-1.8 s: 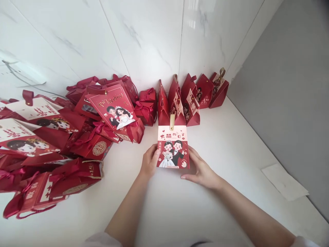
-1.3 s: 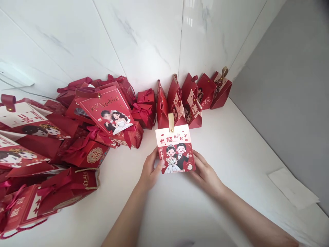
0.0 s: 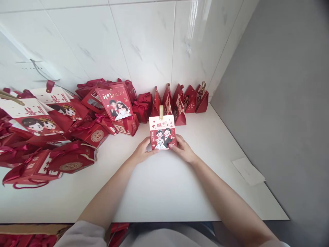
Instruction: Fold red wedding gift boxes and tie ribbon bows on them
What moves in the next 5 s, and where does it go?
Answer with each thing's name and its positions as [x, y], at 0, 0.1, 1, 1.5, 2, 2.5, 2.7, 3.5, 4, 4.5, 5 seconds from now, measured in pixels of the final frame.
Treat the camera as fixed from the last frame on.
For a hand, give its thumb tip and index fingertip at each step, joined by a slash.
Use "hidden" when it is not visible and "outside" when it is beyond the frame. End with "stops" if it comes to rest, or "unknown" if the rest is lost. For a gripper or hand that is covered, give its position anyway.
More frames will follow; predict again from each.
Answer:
red and cream gift box with cartoon couple and gold strap: [162, 133] [162, 133] [162, 133] [161, 136] [154, 131] [164, 135] [164, 134] [164, 141] [163, 140] [158, 135] [162, 146]
right hand: [170, 145]/[168, 135] [168, 150]/[168, 134] [170, 149]/[169, 139] [167, 152]/[170, 147] [169, 150]/[171, 140] [168, 149]/[176, 131] [170, 150]/[178, 129] [173, 147]/[173, 137] [173, 144]/[171, 142] [177, 145]/[172, 142] [181, 141]/[179, 141]

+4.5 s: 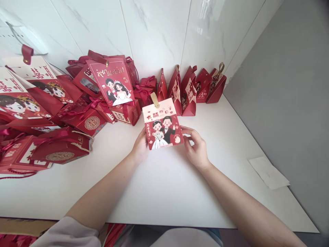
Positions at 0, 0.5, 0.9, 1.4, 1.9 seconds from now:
red and cream gift box with cartoon couple and gold strap: [162, 125] [168, 138] [168, 139] [169, 139] [175, 142]
left hand: [155, 130]/[156, 123] [155, 131]/[158, 126] [165, 140]/[163, 128] [166, 140]/[163, 130] [172, 156]/[171, 134]
right hand: [185, 138]/[180, 134] [192, 133]/[189, 132] [172, 124]/[159, 114] [194, 126]/[192, 128] [181, 135]/[183, 132]

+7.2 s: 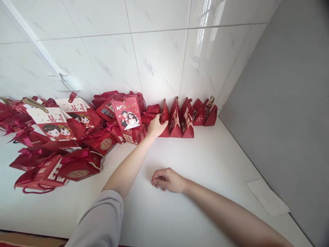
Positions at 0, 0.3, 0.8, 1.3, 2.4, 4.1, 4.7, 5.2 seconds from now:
plain red triangular gift box with window and red strap: [164, 123] [159, 130] [165, 150] [164, 146] [165, 148] [169, 144] stops
left hand: [167, 121]/[163, 115] [155, 131]/[154, 128] [163, 153]/[163, 145] [154, 144]/[159, 142] [157, 151]/[150, 136] unknown
right hand: [155, 184]/[154, 186] [155, 182]/[153, 185] [173, 155]/[181, 141] [174, 148]/[172, 143] [176, 148]/[173, 145] [182, 144]/[176, 144] [183, 144]/[177, 144] [172, 155]/[174, 139]

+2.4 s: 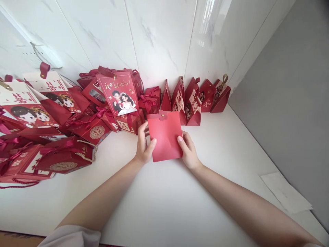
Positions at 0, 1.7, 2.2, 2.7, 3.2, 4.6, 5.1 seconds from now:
plain red triangular gift box with window and red strap: [166, 137] [170, 132] [171, 131] [170, 132] [164, 131] [163, 125] [168, 128]
right hand: [179, 136]/[176, 133] [186, 132]/[179, 132] [187, 131]/[180, 132] [174, 145]/[178, 126] [170, 149]/[173, 127] [171, 145]/[170, 129] [176, 140]/[175, 126]

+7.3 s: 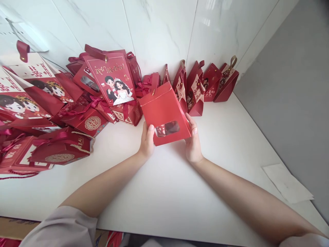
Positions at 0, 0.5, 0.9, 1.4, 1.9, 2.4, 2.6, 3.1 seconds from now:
plain red triangular gift box with window and red strap: [165, 116] [165, 117] [163, 122] [168, 122] [167, 116] [163, 128] [165, 135] [168, 140]
left hand: [151, 125]/[155, 119] [152, 122]/[164, 123] [157, 123]/[170, 129] [151, 117]/[170, 126] [158, 124]/[169, 124] [148, 123]/[155, 118] [154, 130]/[157, 125] [160, 136]/[159, 130]
right hand: [195, 127]/[187, 114] [193, 128]/[176, 124] [180, 131]/[177, 122] unknown

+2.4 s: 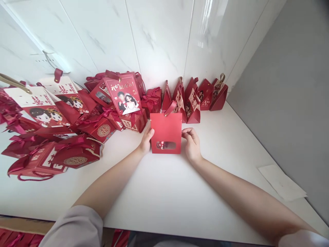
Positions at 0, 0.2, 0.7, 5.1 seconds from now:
plain red triangular gift box with window and red strap: [166, 133] [168, 139] [171, 143] hidden
left hand: [153, 129]/[159, 124] [158, 134]/[161, 130] [164, 139]/[163, 134] unknown
right hand: [185, 133]/[183, 134] [191, 126]/[186, 125] [187, 123]/[178, 123] unknown

